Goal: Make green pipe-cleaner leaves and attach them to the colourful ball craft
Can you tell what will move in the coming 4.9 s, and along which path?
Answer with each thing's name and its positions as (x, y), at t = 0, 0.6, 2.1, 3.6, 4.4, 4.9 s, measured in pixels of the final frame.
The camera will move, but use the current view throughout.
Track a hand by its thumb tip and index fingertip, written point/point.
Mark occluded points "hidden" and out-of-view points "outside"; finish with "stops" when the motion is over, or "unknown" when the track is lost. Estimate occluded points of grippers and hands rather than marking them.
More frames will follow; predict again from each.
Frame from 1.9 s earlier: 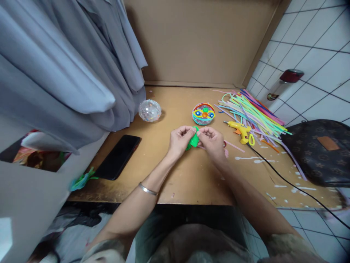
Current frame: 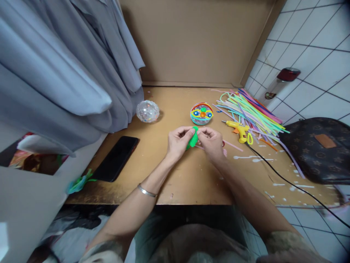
green pipe-cleaner leaf: (194, 138) (192, 134) (191, 137) hidden (194, 129) (200, 126)
green pipe-cleaner leaf: (183, 148) (183, 148) (183, 148) (183, 148) (193, 136) (191, 132)
left hand: (198, 130)/(195, 130) (194, 125)/(191, 129) (160, 111)/(164, 116) (180, 125)/(181, 128) (195, 126)/(195, 132) (192, 126)/(192, 132)
right hand: (194, 131)/(196, 134) (198, 132)/(191, 132) (196, 137)/(196, 137) (181, 147)/(180, 146) (197, 132)/(195, 127) (201, 126)/(204, 125)

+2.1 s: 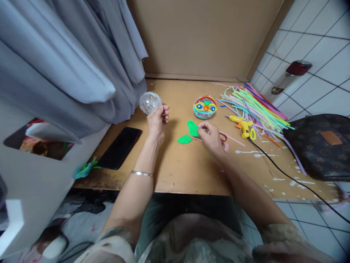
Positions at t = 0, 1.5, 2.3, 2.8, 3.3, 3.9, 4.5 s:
green pipe-cleaner leaf: (193, 129) hidden (197, 122) (203, 119) (205, 120) (203, 123) (204, 120)
green pipe-cleaner leaf: (185, 140) (185, 140) (196, 127) (194, 123) (194, 120) stops
left hand: (164, 103)/(167, 108) (183, 118)/(184, 121) (198, 119)/(197, 125) (195, 118)/(194, 125) (200, 126)/(194, 123) (201, 124)/(196, 127) (194, 114)/(195, 120)
right hand: (199, 130)/(199, 130) (184, 140)/(182, 139) (200, 125)/(198, 120) (204, 119)/(207, 119) (204, 122)/(208, 116) (203, 121)/(206, 123) (207, 115)/(209, 123)

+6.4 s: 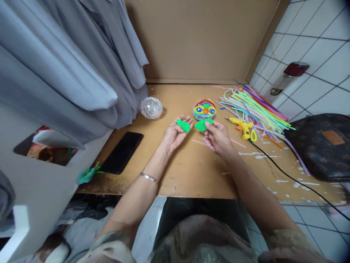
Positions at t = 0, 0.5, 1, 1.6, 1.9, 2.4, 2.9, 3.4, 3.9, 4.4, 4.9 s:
green pipe-cleaner leaf: (203, 125) (203, 126) (203, 125) (203, 126) (196, 130) (206, 122) (203, 126) (202, 126) (202, 126) (199, 129) (202, 129)
green pipe-cleaner leaf: (183, 126) (185, 125) (184, 126) (184, 125) (188, 127) (189, 120) (193, 123) (187, 125) (186, 133) (188, 136) (189, 139)
left hand: (183, 132)/(183, 118) (185, 132)/(184, 119) (182, 131)/(180, 120) (182, 132)/(179, 121) (188, 131)/(185, 122) (192, 122)/(187, 121) (197, 127)/(192, 123) (194, 120)/(189, 125) (199, 127)/(194, 126) (200, 132)/(197, 131) (198, 132)/(196, 131)
right hand: (203, 121)/(206, 126) (203, 121)/(206, 126) (203, 121)/(206, 126) (203, 121)/(205, 127) (197, 129)/(195, 126) (206, 118)/(208, 120) (202, 124)/(204, 126) (202, 123)/(205, 127) (201, 124)/(202, 124) (203, 125)/(198, 128) (208, 122)/(204, 124)

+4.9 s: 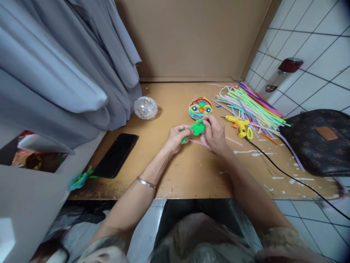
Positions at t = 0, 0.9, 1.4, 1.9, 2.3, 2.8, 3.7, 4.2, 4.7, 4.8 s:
green pipe-cleaner leaf: (197, 129) (196, 128) (192, 128) (191, 133) (186, 129) (185, 129) (185, 131) (190, 136) stops
green pipe-cleaner leaf: (184, 140) (183, 139) (181, 146) stops
red-handled scissors: hidden hidden hidden (222, 139) (208, 137) (211, 132) (207, 132) (204, 131) (204, 132) (205, 134)
left hand: (194, 132)/(192, 131) (196, 132)/(193, 130) (191, 127)/(186, 126) (193, 127)/(192, 128) (188, 122)/(187, 127) (187, 121)/(186, 123) (190, 123)/(185, 131) (194, 130)/(193, 130) stops
right hand: (204, 121)/(200, 123) (200, 124)/(199, 122) (195, 127)/(194, 125) (196, 125)/(196, 132) (210, 138)/(210, 138) (209, 135)/(206, 124) (204, 133)/(202, 125) (202, 134)/(202, 125) (202, 134)/(204, 130) (202, 134)/(204, 131)

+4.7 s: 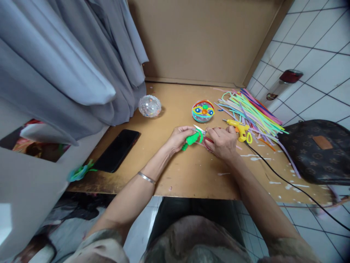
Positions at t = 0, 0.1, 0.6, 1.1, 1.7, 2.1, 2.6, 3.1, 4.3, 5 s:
green pipe-cleaner leaf: (192, 138) (192, 138) (191, 131) (200, 136) (201, 139) (199, 141) (198, 143) (177, 126) (188, 131) (191, 132)
red-handled scissors: (207, 134) (207, 135) (212, 135) (215, 135) (218, 134) stops
left hand: (197, 132)/(197, 131) (197, 132)/(197, 131) (195, 124)/(190, 124) (202, 131)/(198, 130) (205, 130)/(199, 134) (204, 129)/(198, 136) (205, 132)/(199, 139) (174, 110)/(174, 124) (188, 122)/(186, 130) (191, 125)/(190, 131)
right hand: (204, 135)/(206, 132) (204, 136)/(206, 133) (213, 136)/(211, 128) (202, 133)/(202, 134) (202, 136)/(202, 139) (200, 136)/(201, 141) (199, 136)/(202, 142) (204, 130)/(201, 133) (205, 130)/(202, 126) (189, 134)/(191, 135)

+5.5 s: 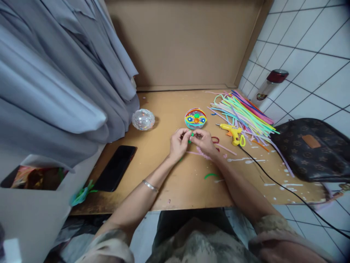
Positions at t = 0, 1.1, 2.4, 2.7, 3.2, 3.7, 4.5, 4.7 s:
green pipe-cleaner leaf: (191, 137) (195, 119) (199, 113) (202, 110) (202, 111) (202, 111) (208, 111) (203, 112)
left hand: (191, 131)/(190, 136) (194, 116)/(194, 120) (199, 112)/(196, 115) (201, 115)/(199, 118) (199, 110)/(197, 118) (201, 110)/(198, 119) (196, 122)/(188, 110) (194, 126)/(188, 113)
right hand: (188, 136)/(192, 140) (193, 123)/(196, 125) (203, 114)/(201, 107) (203, 109)/(204, 111) (203, 106)/(203, 115) (201, 108)/(202, 114) (208, 108)/(208, 111) (205, 109)/(203, 112)

